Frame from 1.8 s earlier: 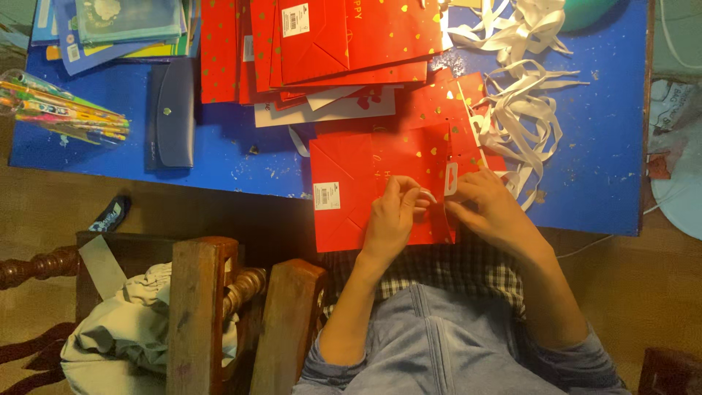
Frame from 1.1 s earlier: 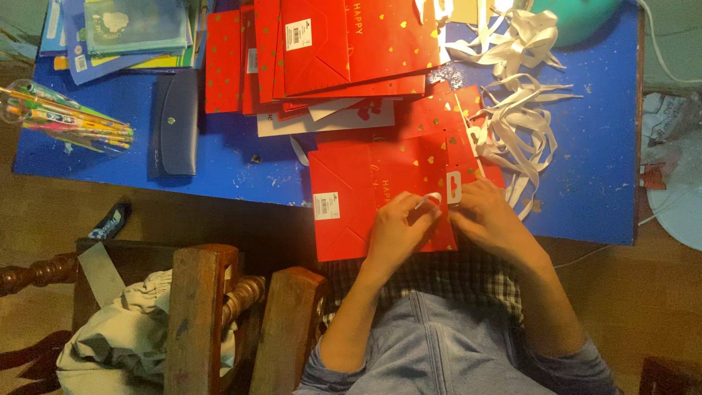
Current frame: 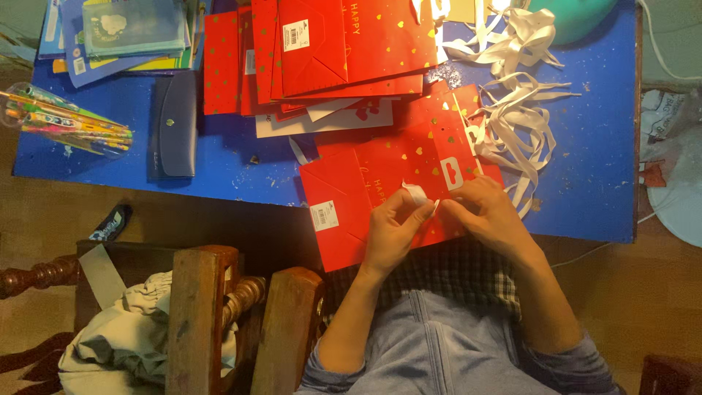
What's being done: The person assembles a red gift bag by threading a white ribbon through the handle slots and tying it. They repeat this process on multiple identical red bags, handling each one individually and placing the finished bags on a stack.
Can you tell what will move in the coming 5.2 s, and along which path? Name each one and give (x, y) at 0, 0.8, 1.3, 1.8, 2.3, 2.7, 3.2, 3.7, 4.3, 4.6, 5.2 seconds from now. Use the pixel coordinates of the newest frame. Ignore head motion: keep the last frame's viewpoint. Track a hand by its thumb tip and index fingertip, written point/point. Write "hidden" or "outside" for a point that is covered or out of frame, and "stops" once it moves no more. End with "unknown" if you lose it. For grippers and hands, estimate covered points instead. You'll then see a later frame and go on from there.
white ribbon: (416, 194) (408, 210) (408, 201) (409, 203) (411, 204) (410, 205) (413, 206) (411, 206) (397, 212) (393, 217) (386, 168)
left hand: (431, 207)/(431, 205) (391, 208)/(395, 201) (409, 169)/(406, 168) (407, 167)/(401, 171) (414, 169)/(407, 174) (413, 167)/(406, 171) (418, 169)/(409, 170) (417, 167)/(410, 168) (414, 166)/(410, 170) (409, 161)/(412, 154) (368, 159)/(368, 148)
right hand: (448, 206)/(448, 198) (447, 199)/(447, 177) (448, 204)/(451, 168) (447, 205)/(449, 169) (446, 208)/(446, 170) (446, 208)/(445, 170) (446, 208)/(445, 170) (445, 203)/(432, 179) (447, 158)/(447, 149) (439, 165)/(434, 153) (451, 162)/(449, 143)

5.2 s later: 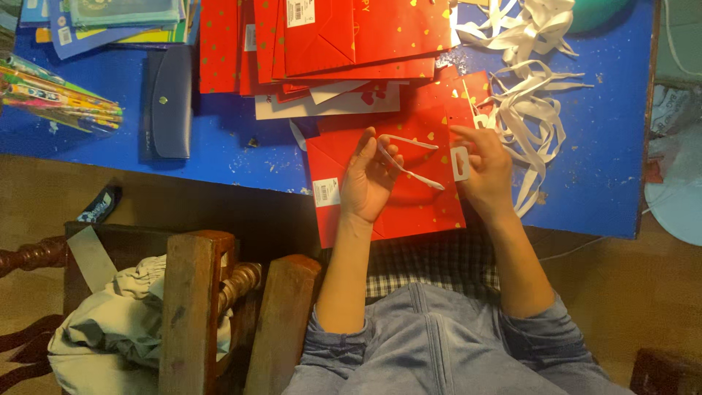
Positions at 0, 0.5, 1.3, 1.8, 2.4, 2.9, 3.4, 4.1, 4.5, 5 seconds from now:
red gift bag with gold hearts: (384, 180) (382, 179) (382, 178) (380, 179) (381, 178) (380, 180) (390, 179) (393, 178) (377, 180) (371, 35)
white ribbon: (387, 156) (400, 167) (404, 163) (417, 163) (473, 138) (474, 130) (430, 178) (417, 182) (421, 164) (442, 13)
left hand: (369, 146)/(370, 134) (397, 149)/(402, 137) (418, 157)/(416, 141) (421, 160)/(419, 142) (458, 186)/(431, 136) (441, 178)/(428, 138) (427, 199)/(422, 158) (414, 202)/(407, 158) (454, 204)/(437, 161) (413, 130)/(408, 97)
right hand: (455, 152)/(454, 132) (450, 155)/(449, 139) (445, 161)/(445, 144) (445, 159)/(444, 139) (491, 135)/(490, 131) (512, 152)/(505, 118) (442, 188)/(422, 181) (500, 185)/(512, 145) (444, 216)/(434, 200) (460, 78)/(454, 53)

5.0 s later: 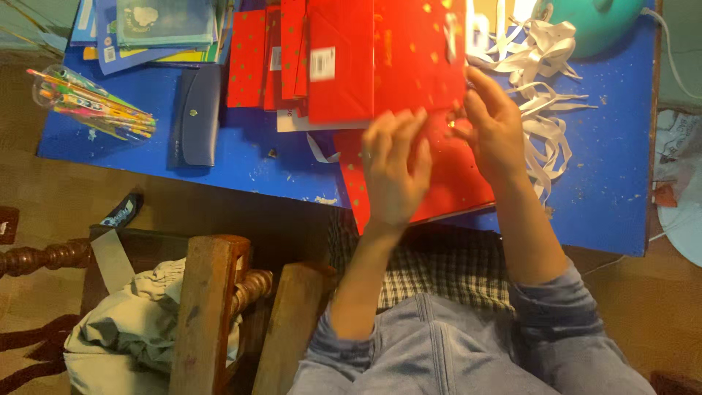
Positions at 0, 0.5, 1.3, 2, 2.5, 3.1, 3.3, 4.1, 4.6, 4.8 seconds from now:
red gift bag with gold hearts: (386, 57) (342, 34) (332, 39) stops
white ribbon: (452, 38) (403, 21) (391, 30) stops
red gift bag with gold hearts: (422, 170) (422, 170) (409, 163) (399, 183) (394, 183) stops
white ribbon: hidden hidden hidden (494, 146) (489, 150) (455, 189) (451, 189) (450, 197) (428, 181) (439, 194)
left hand: (424, 145)/(419, 114) (410, 94)/(407, 53) (463, 195)/(456, 156) (473, 188)/(440, 158) (458, 187)/(440, 156) (432, 194)/(426, 190) (434, 193)/(428, 188) (441, 199)/(439, 193) (444, 201)/(434, 175) (439, 193)/(436, 186)
right hand: (469, 98)/(464, 75) (400, 74)/(418, 39) (466, 186)/(478, 154) (475, 149)/(485, 145) (475, 159)/(475, 153) (454, 196)/(451, 183) (456, 199)/(449, 183) (457, 204)/(455, 197) stops

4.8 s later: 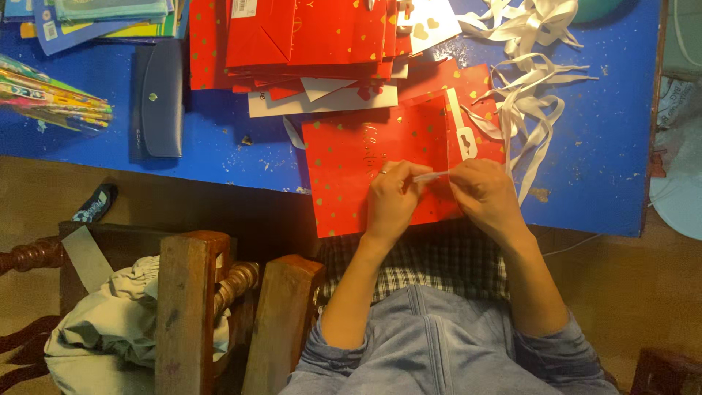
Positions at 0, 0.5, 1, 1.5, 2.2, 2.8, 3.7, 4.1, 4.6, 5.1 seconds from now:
white ribbon: (429, 177) (408, 164) (398, 155) (373, 159) (359, 168) (366, 198) (404, 190) (412, 182) (404, 190) (405, 189)
left hand: (430, 175)/(426, 169) (435, 181)/(433, 173) (424, 172)/(414, 159) (389, 161)/(387, 156) (333, 158)/(341, 147) (343, 147)/(354, 131) (412, 138)/(403, 140) (416, 134)/(406, 135) (432, 142)/(413, 142) (423, 135)/(414, 130)
right hand: (453, 185)/(449, 178) (452, 184)/(452, 177) (450, 186)/(447, 178) (453, 179)/(452, 171) (442, 183)/(453, 172) (442, 177)/(448, 167) (440, 183)/(445, 148) stops

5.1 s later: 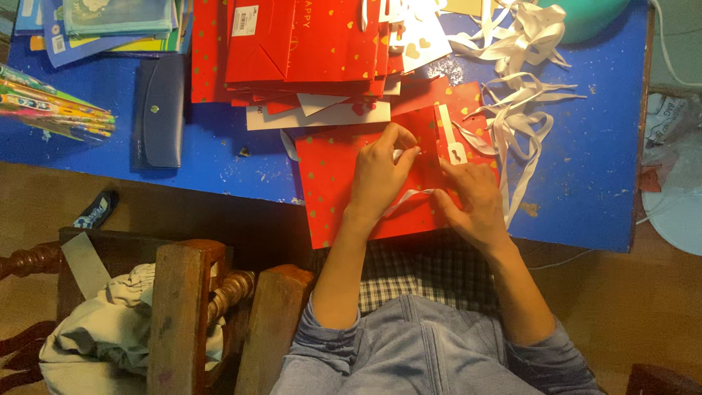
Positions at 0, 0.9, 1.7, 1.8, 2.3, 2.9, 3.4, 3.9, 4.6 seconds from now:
white ribbon: (399, 201) (414, 196) (439, 151) (439, 151) (429, 159) (429, 158) (441, 147) (444, 148) (435, 177)
left hand: (417, 148)/(409, 143) (437, 150)/(424, 154) (437, 153)/(423, 154) (436, 152)/(422, 153) (436, 151)/(423, 153) (435, 150)/(423, 153) (434, 150)/(420, 154) (434, 149)/(419, 155) (428, 158)/(421, 127)
right hand: (436, 194)/(440, 161) (447, 166)/(445, 153) (460, 141)/(463, 140) (451, 151)/(457, 135) (441, 157)/(446, 142) (436, 162)/(439, 153) (438, 161)/(438, 151) (453, 147)/(457, 143) (461, 147)/(448, 143)

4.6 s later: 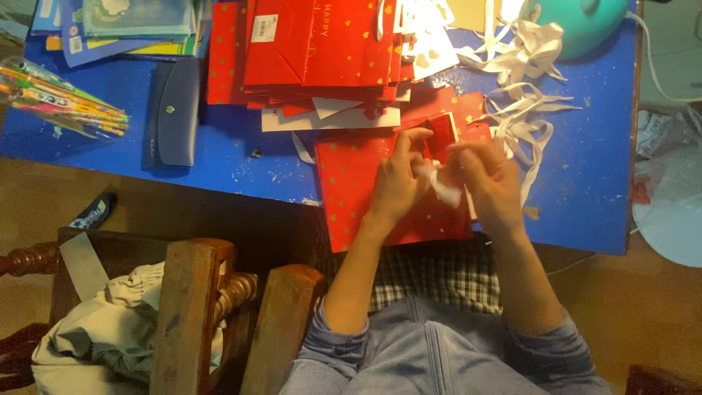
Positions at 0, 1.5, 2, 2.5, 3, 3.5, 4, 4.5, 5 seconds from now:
red gift bag with gold hearts: (391, 187) (371, 195) (377, 188) (374, 191) (377, 186) (381, 183) stops
white ribbon: hidden hidden hidden (498, 151) (498, 138) (496, 139) (493, 151) (477, 165) (475, 168)
left hand: (432, 164)/(426, 134) (413, 177)/(410, 151) (367, 213)/(368, 211) (451, 209)/(423, 182) (423, 178)/(421, 169) (425, 178)/(425, 162) (418, 178)/(415, 171) (422, 181)/(417, 180) (428, 199)/(425, 183)
right hand: (464, 154)/(451, 150) (419, 234)/(424, 183) (454, 209)/(451, 189) (473, 164)/(472, 150) (468, 153)/(472, 150) (469, 157)/(470, 149) (453, 173)/(451, 169) (437, 194)/(440, 188) (446, 193)/(447, 188)

